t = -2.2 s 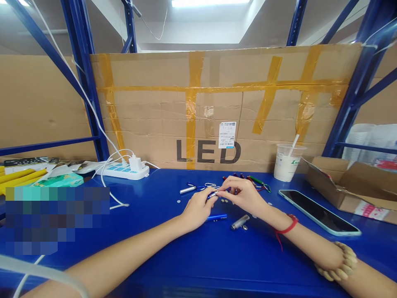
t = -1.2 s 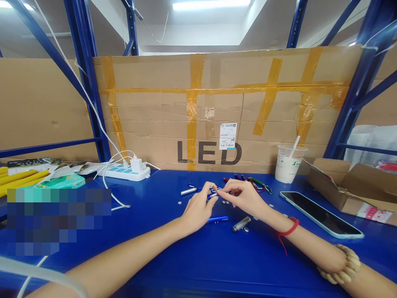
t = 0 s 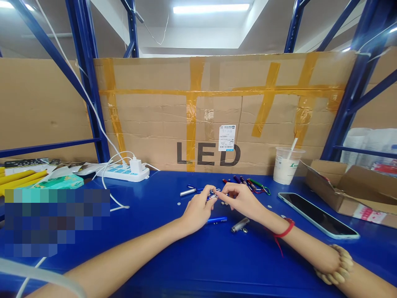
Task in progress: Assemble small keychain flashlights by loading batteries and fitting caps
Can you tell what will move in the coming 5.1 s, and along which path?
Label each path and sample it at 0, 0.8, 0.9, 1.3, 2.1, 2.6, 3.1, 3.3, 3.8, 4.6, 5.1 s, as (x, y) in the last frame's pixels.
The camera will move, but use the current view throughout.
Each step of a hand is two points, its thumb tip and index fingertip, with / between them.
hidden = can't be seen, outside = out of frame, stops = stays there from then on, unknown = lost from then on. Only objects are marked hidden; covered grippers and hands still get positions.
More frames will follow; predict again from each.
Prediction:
left hand: (215, 197)/(218, 194) (217, 198)/(217, 190) (217, 197)/(216, 190) (216, 196)/(220, 193) (217, 194)/(219, 189) (216, 193)/(218, 192) (222, 195)/(221, 195) (225, 199)/(223, 199) (224, 201)/(224, 200) (223, 196)/(226, 197) (220, 196)/(225, 197)
right hand: (215, 192)/(222, 203) (216, 190)/(225, 203) (216, 190)/(224, 202) (217, 189)/(224, 201) (218, 187)/(223, 200) (218, 189)/(220, 197) (222, 193)/(217, 194) (221, 197)/(219, 198) (218, 198)/(218, 200) (217, 196)/(218, 198) (217, 194)/(216, 197)

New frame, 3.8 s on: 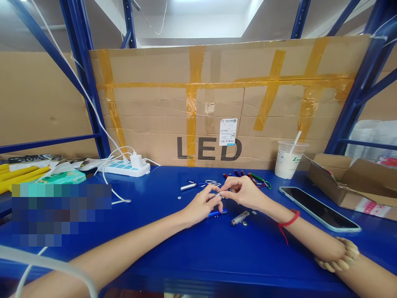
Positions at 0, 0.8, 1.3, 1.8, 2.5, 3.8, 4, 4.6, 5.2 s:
small silver flashlight cap: (220, 194) (217, 188) (216, 187) (216, 186) (217, 189) (217, 186) hidden hidden hidden
left hand: (224, 195)/(224, 195) (223, 191)/(227, 191) (220, 190)/(225, 192) (220, 190)/(224, 192) (218, 183)/(222, 195) (220, 188)/(221, 195) (220, 187)/(220, 195) (222, 192)/(221, 198) (221, 191)/(221, 194)

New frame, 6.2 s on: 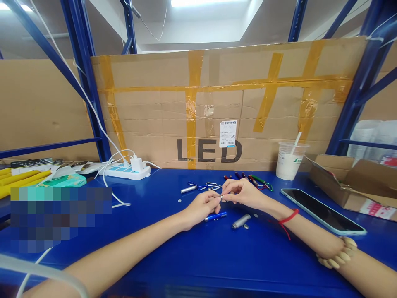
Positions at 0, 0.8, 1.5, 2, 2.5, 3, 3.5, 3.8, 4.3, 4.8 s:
left hand: (225, 196)/(223, 202) (226, 196)/(221, 196) (225, 194)/(220, 196) (227, 194)/(225, 197) (227, 195)/(225, 202) (225, 194)/(218, 200) (225, 195)/(219, 196) (222, 191)/(217, 195) (222, 192)/(215, 194) (226, 196)/(216, 198)
right hand: (222, 198)/(223, 199) (220, 198)/(223, 201) (220, 195)/(218, 192) (221, 198)/(220, 195) (219, 197)/(222, 200) (219, 195)/(221, 199) (217, 194)/(219, 201) (216, 192)/(216, 198) (219, 194)/(217, 189) (220, 199)/(220, 195)

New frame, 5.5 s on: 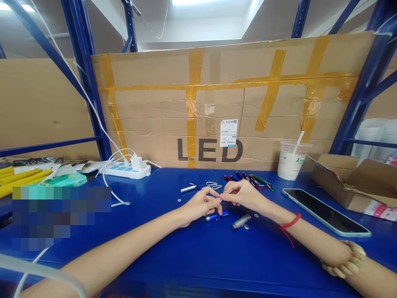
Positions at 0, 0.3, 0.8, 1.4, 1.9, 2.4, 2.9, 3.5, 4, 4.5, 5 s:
left hand: (227, 197)/(219, 198) (226, 193)/(220, 191) (224, 192)/(222, 193) (225, 192)/(225, 197) (220, 192)/(222, 198) (224, 197)/(224, 209) (224, 198)/(223, 211) (223, 197)/(226, 209) (222, 198)/(229, 204) (224, 198)/(226, 204) (224, 196)/(224, 203)
right hand: (219, 196)/(223, 201) (217, 191)/(226, 200) (217, 190)/(224, 199) (216, 188)/(222, 200) (219, 192)/(219, 194) (219, 196)/(220, 198) (219, 195)/(220, 198) (217, 195)/(220, 199) (217, 195)/(221, 199) stops

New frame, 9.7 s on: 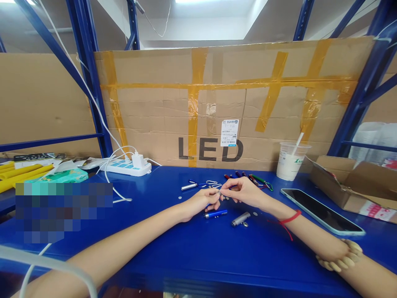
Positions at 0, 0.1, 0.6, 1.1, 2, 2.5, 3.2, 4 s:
blue mini flashlight body: (209, 205) (209, 205) (211, 201) (213, 196) (212, 193) (212, 190) (213, 189) (214, 195)
left hand: (222, 194)/(222, 201) (223, 194)/(222, 201) (223, 196)/(223, 203) (221, 195)/(226, 201) (217, 193)/(219, 190) (218, 190)/(220, 187) (220, 189)/(220, 188) (220, 195)/(217, 197)
right hand: (219, 192)/(220, 195) (219, 192)/(220, 195) (219, 192)/(221, 196) (215, 193)/(222, 198) (216, 188)/(222, 198) (215, 188)/(218, 191) (218, 189)/(215, 187) (217, 193)/(216, 195)

